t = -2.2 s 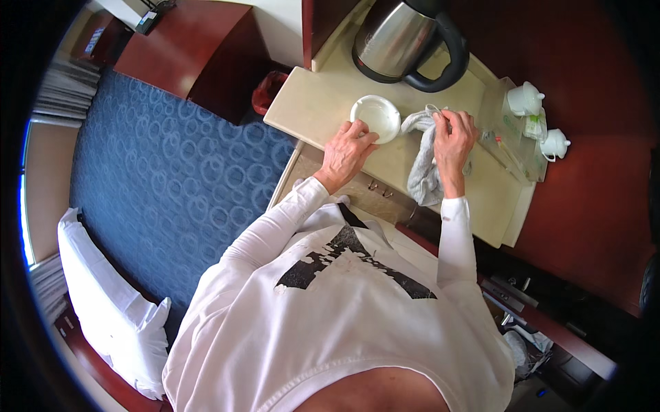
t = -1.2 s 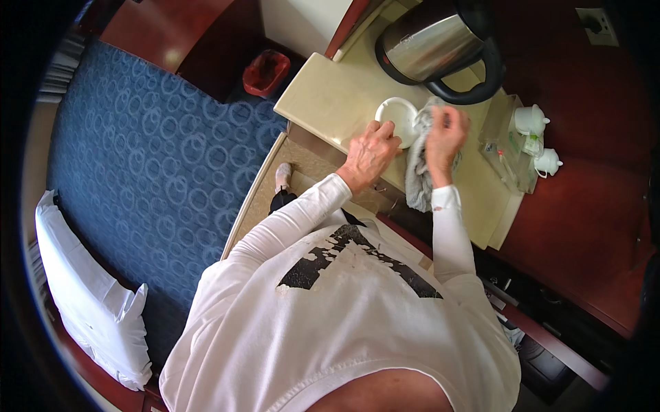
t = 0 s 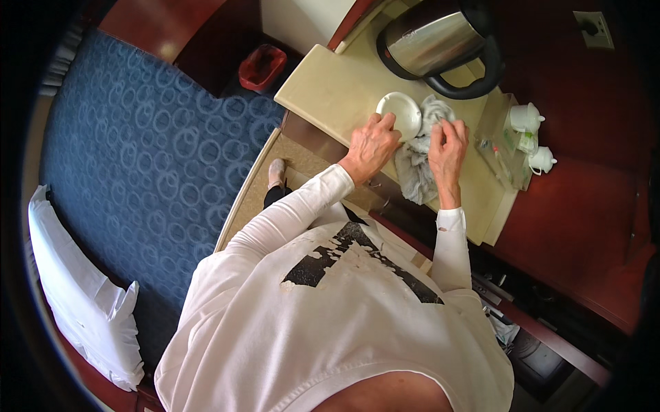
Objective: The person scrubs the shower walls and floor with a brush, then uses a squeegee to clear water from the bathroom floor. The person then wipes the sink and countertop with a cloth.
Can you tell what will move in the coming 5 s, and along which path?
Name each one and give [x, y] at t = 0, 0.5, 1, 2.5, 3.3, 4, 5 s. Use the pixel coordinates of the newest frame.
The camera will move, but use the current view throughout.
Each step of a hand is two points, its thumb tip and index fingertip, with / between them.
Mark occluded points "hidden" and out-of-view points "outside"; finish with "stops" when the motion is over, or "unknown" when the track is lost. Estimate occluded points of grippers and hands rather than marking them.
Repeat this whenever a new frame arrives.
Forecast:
white cleaning cloth: [421, 152] [420, 152] [421, 152] [470, 182] hidden [641, 169] [599, 263]
white round ashtray: [399, 115] [397, 112] [397, 113] [435, 118] [460, 120] stops
left hand: [394, 143]/[394, 139] [394, 141]/[391, 140] [394, 143]/[394, 141] [425, 142]/[433, 134] unknown
right hand: [434, 127]/[433, 122] [409, 130]/[411, 125] [418, 129]/[416, 126] [465, 214]/[479, 205] unknown

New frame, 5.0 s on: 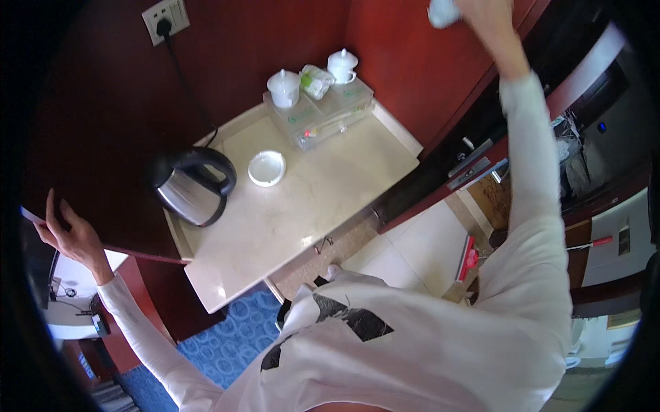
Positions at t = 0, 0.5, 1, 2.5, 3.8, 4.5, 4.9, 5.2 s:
white cleaning cloth: [443, 12] [378, 155] [254, 259] [117, 329] [124, 360] [123, 302] [103, 305] [118, 348]
black wifi router: [100, 323] [100, 323] [100, 323] [100, 323] [100, 323] [100, 337] [89, 340] [88, 335]
left hand: [55, 214]/[45, 200] [48, 232]/[35, 225] [104, 298]/[70, 294] [223, 409]/[222, 407] [105, 364]/[106, 359] [101, 344]/[102, 342] [90, 347]/[91, 344] [89, 346]/[89, 342]
right hand: outside [355, 160]/[364, 146] [247, 280]/[234, 262] [124, 350]/[119, 343] [131, 378]/[127, 372] [120, 304]/[125, 300] [103, 327]/[102, 319] [124, 365]/[122, 360]

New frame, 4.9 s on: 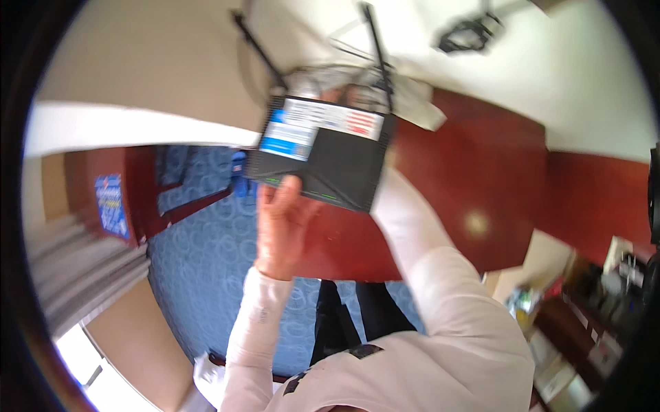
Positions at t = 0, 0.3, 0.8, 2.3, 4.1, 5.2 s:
white cleaning cloth: [397, 95] [342, 191] [502, 242] [112, 188] [101, 154] [71, 173]
black wifi router: [322, 152] [321, 133] [355, 157] [357, 144] stops
left hand: [292, 176]/[291, 160] [282, 165]/[280, 149] [343, 182]/[336, 170] [203, 339]/[207, 336] [116, 289]/[120, 288] [93, 250]/[97, 249]
right hand: [322, 123]/[334, 107] [331, 235]/[333, 221] [491, 242]/[498, 254] [121, 219]/[121, 200] [99, 154]/[100, 139] [77, 191]/[73, 186]

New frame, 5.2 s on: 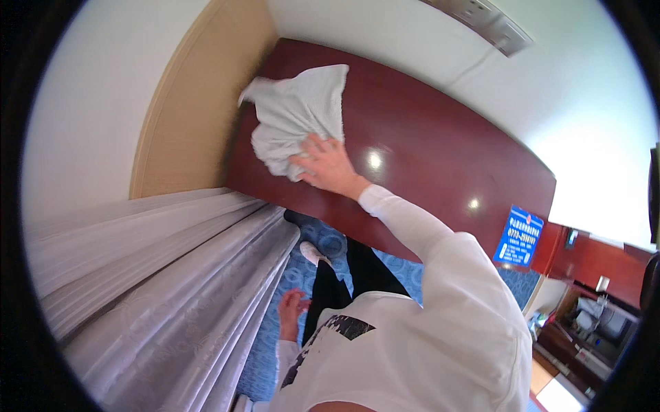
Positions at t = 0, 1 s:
white cleaning cloth: [297, 118] [351, 132]
left hand: [295, 295]/[297, 290] [254, 319]/[255, 314]
right hand: [305, 170]/[298, 153] [292, 142]/[300, 125]

